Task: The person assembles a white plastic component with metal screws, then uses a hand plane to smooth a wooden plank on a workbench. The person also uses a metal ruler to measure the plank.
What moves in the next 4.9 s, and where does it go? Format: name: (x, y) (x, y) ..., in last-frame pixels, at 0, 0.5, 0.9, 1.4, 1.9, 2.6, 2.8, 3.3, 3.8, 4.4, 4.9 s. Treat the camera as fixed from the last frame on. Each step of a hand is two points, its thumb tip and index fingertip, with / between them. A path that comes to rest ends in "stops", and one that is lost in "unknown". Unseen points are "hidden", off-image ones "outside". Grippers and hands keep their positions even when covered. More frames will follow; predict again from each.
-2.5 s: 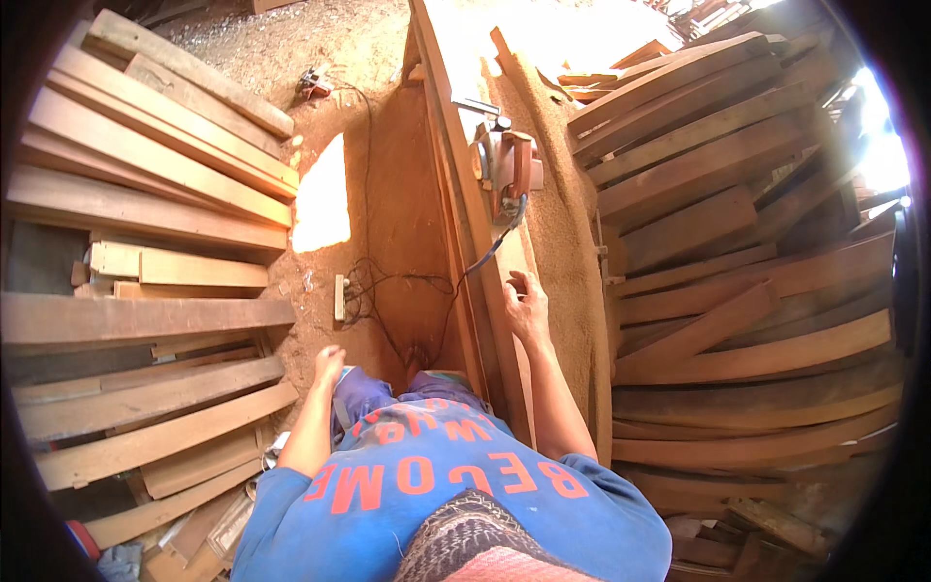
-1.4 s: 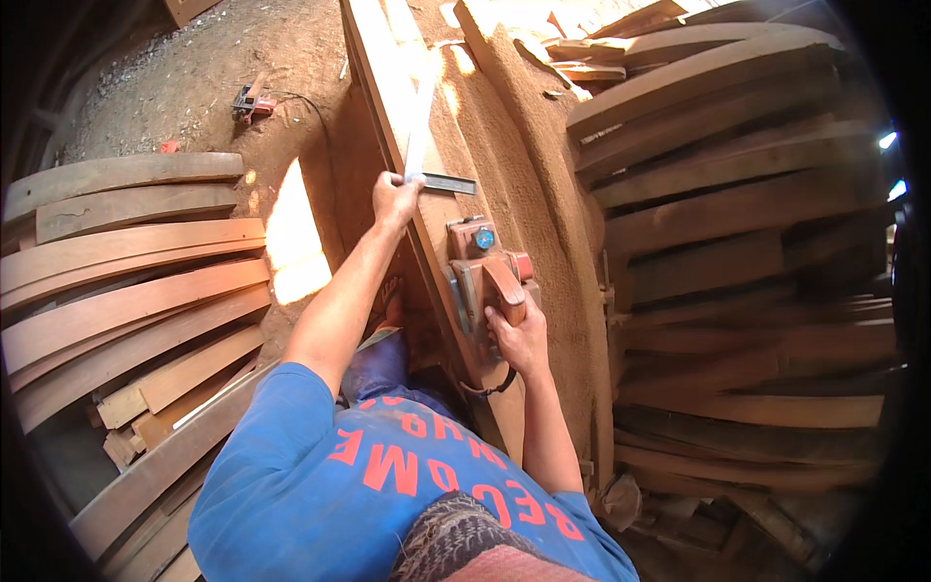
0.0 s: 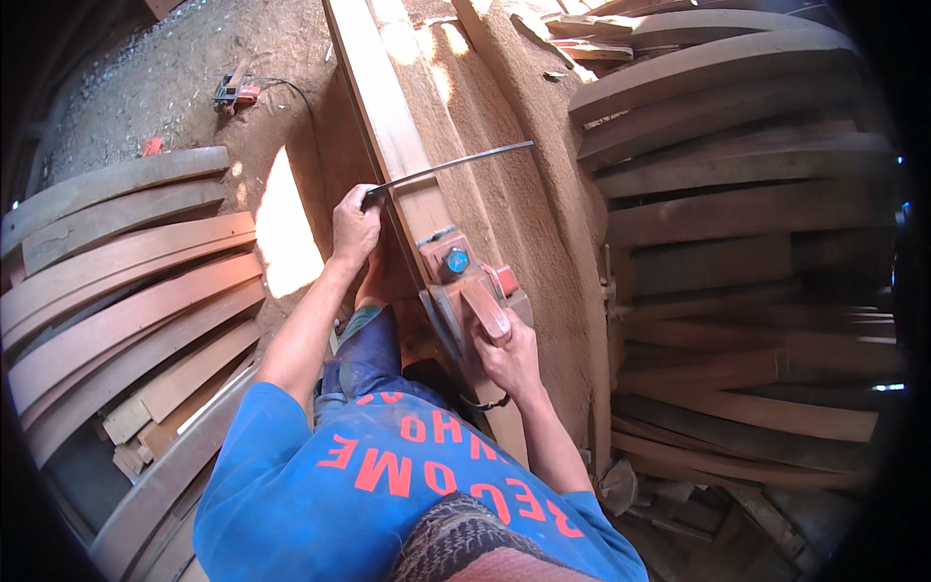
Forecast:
red electric hand planer: (473, 298) (352, 24) (382, 79) (460, 265) (345, 3) (395, 112) (408, 137) (367, 37) outside outside outside
metal try square ruler: (441, 167) (262, 30) (327, 4) (396, 39) outside outside (387, 28) outside outside outside outside
left hand: (375, 196)/(375, 190) (243, 124)/(245, 121) (304, 83)/(302, 85) (347, 101)/(349, 92) (263, 48)/(259, 41) (368, 75)/(379, 67) (380, 123)/(398, 116) (344, 29)/(348, 20) outside outside (217, 51)/(218, 54)
right hand: (477, 330)/(483, 321) (350, 16)/(349, 16) (391, 96)/(392, 93) (468, 314)/(474, 304) (350, 9)/(351, 8) (398, 145)/(407, 132) (414, 192)/(421, 184) (371, 63)/(378, 60) outside outside outside

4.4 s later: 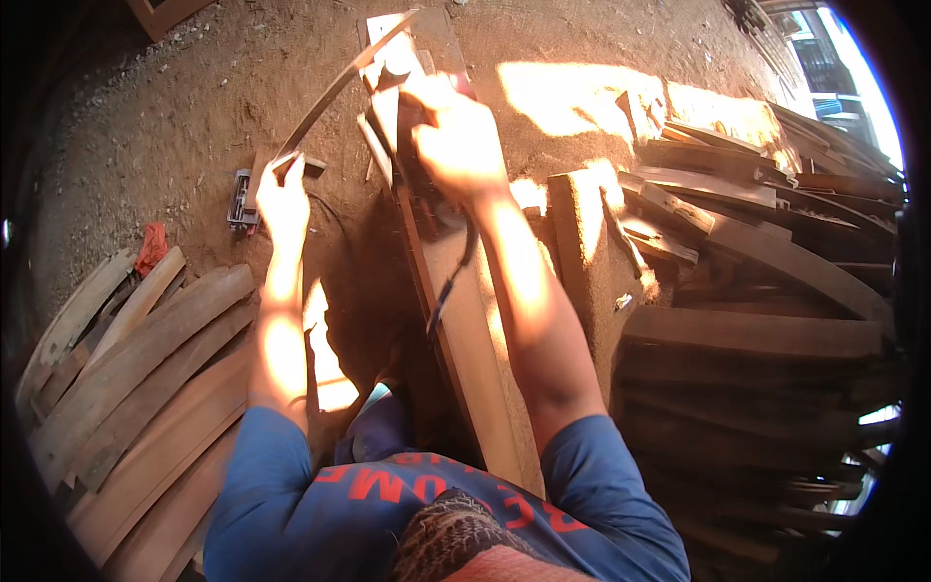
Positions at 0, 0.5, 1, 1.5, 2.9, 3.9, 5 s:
red electric hand planer: (412, 116) (424, 136) (514, 455) (528, 529) (533, 567) (516, 537) (521, 560)
metal try square ruler: (335, 90) (272, 207) (501, 383) (520, 421) (533, 493) (439, 533) (452, 542)
left hand: (299, 166)/(294, 161) (261, 306)/(260, 299) (438, 414)/(432, 408) (462, 438)/(466, 435) (488, 508)/(490, 505) (431, 551)/(426, 546) (445, 551)/(441, 549)
right hand: (425, 128)/(417, 96) (416, 85)/(413, 76) (519, 478)/(521, 465) (530, 545)/(533, 542) (533, 579)/(536, 576) (527, 538)/(523, 530) (530, 561)/(527, 556)

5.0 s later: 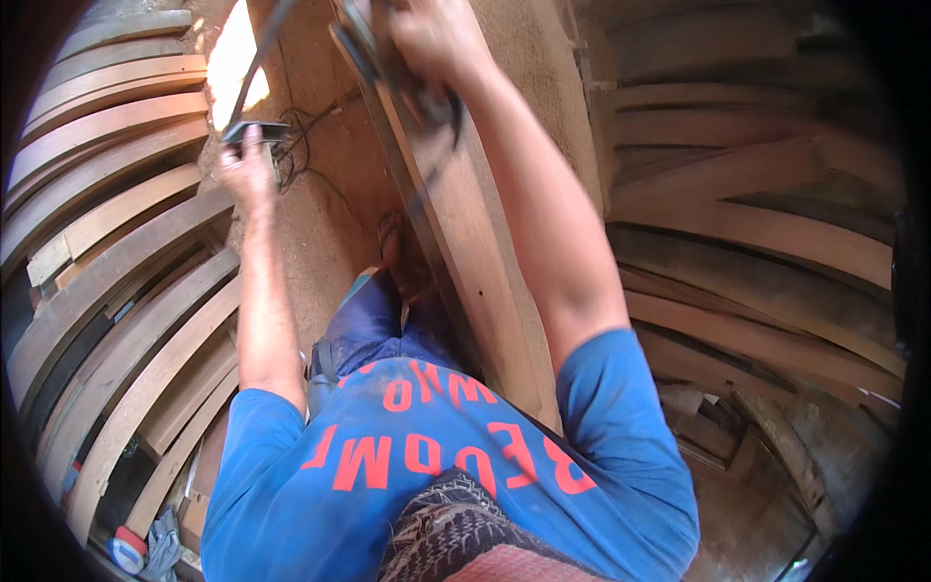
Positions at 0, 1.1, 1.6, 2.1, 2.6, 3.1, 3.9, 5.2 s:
red electric hand planer: (386, 51) (527, 397) (448, 195) (495, 306) (537, 424) (532, 412) (529, 402) (503, 350)
metal try square ruler: (259, 61) (502, 224) (298, 179) (377, 250) (521, 317) (516, 314) (493, 318) (394, 280)
left hand: (256, 126)/(252, 126) (436, 255)/(435, 246) (300, 255)/(295, 251) (368, 301)/(360, 295) (466, 342)/(466, 337) (458, 350)/(455, 344) (441, 370)/(436, 364) (372, 349)/(365, 344)
right hand: (396, 14)/(393, 20) (530, 424)/(535, 413) (444, 150)/(432, 139) (500, 325)/(498, 307) (538, 453)/(545, 441) (535, 438)/(540, 423) (534, 423)/(534, 406) (509, 363)/(506, 350)

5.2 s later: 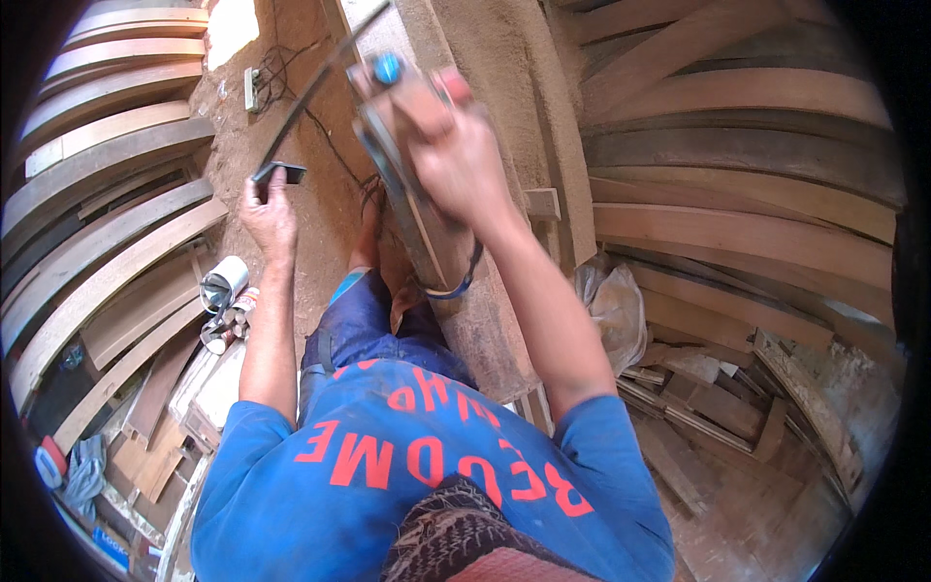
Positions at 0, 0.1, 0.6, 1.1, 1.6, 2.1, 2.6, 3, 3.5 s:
red electric hand planer: (410, 119) (380, 67) (478, 296) (426, 157) (456, 243) (464, 335) (355, 306) (368, 305) (363, 310)
metal try square ruler: (313, 90) (274, 92) (294, 121) (275, 112) (275, 273) (305, 285) (296, 312) (312, 300) (318, 317)
left hand: (279, 170)/(276, 171) (257, 175)/(253, 175) (272, 196)/(269, 197) (258, 193)/(257, 193) (275, 271)/(277, 280) (309, 298)/(300, 297) (293, 330)/(288, 322) (314, 331)/(301, 318) (316, 350)/(307, 336)
right hand: (418, 138)/(417, 128) (391, 74)/(387, 70) (485, 332)/(489, 314) (438, 185)/(440, 167) (467, 281)/(466, 255) (460, 377)/(473, 357) (353, 336)/(362, 316) (362, 324)/(371, 311) (369, 316)/(376, 306)

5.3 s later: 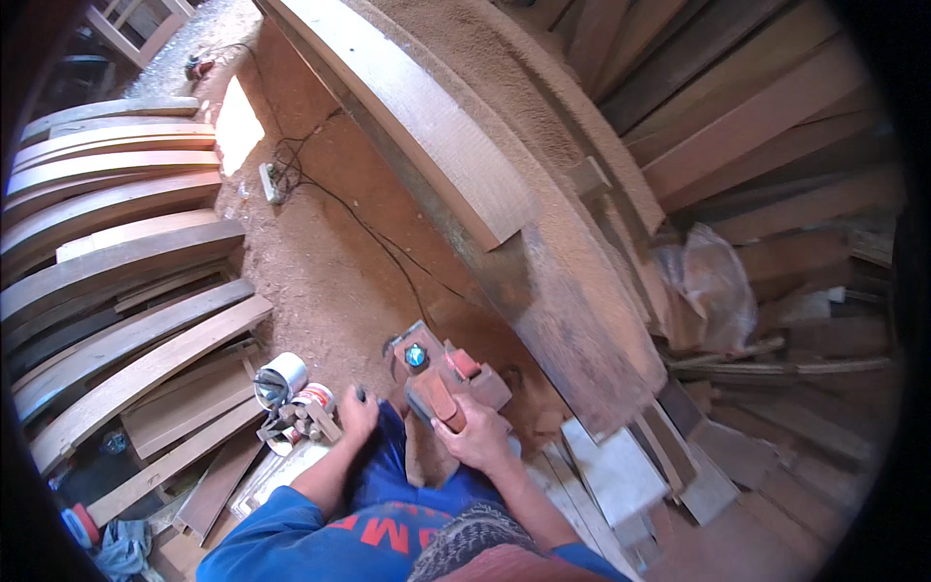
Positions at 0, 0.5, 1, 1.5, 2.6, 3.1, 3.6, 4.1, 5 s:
red electric hand planer: (439, 386) (571, 279) (559, 234) (554, 199) (582, 183) (576, 167) (565, 115) (570, 65) outside
metal try square ruler: (361, 393) (468, 128) (504, 129) (495, 85) (531, 71) (564, 69) (561, 35) (439, 187) (322, 122)
left hand: (371, 391)/(362, 394) (397, 197)/(398, 181) (435, 182)/(433, 172) (495, 142)/(463, 129) (545, 155)/(515, 118) (539, 138)/(538, 108) (518, 84)/(513, 62) (543, 239)/(507, 247) (338, 235)/(339, 228)
right hand: (434, 420)/(448, 397) (579, 342)/(589, 302) (574, 283)/(570, 250) (570, 246)/(566, 223) (599, 256)/(601, 237) (598, 227)/(597, 207) (591, 168)/(588, 154) (603, 102)/(588, 78) outside

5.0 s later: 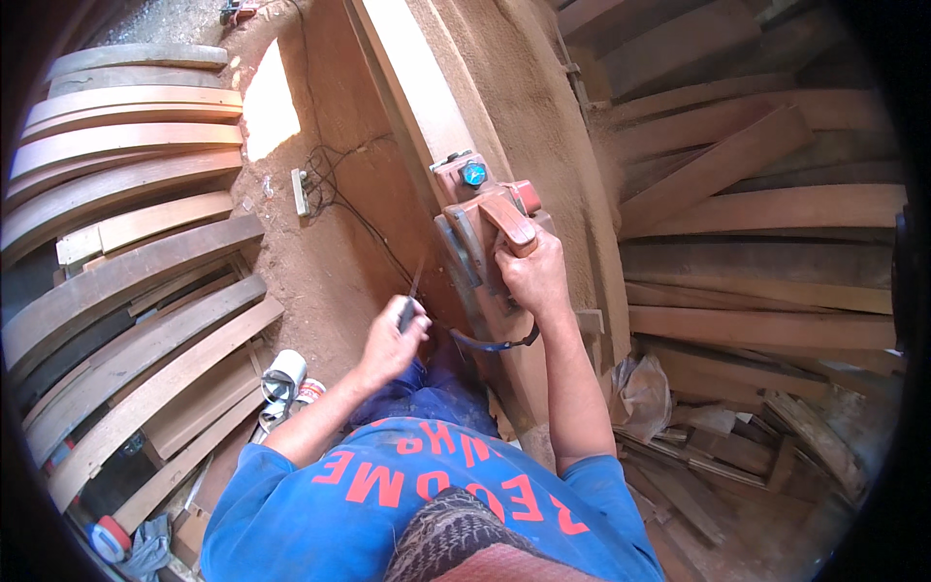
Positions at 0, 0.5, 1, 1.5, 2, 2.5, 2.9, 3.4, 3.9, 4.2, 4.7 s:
red electric hand planer: (487, 221) (483, 210) (510, 195) (412, 154) (355, 169) (338, 88) (303, 44) outside outside outside outside
metal try square ruler: (416, 284) (390, 58) (495, 49) (454, 24) (392, 51) (379, 9) outside outside outside outside outside
left hand: (427, 321)/(423, 317) (355, 114)/(352, 97) (417, 75)/(416, 67) (362, 59)/(365, 50) (325, 81)/(324, 74) (313, 38)/(313, 32) (288, 12)/(290, 4) outside outside outside outside
right hand: (501, 250)/(500, 235) (494, 251)/(493, 237) (517, 239)/(518, 221) (413, 213)/(419, 199) (360, 216)/(366, 203) (341, 122)/(347, 112) (299, 68)/(307, 62) outside outside outside outside

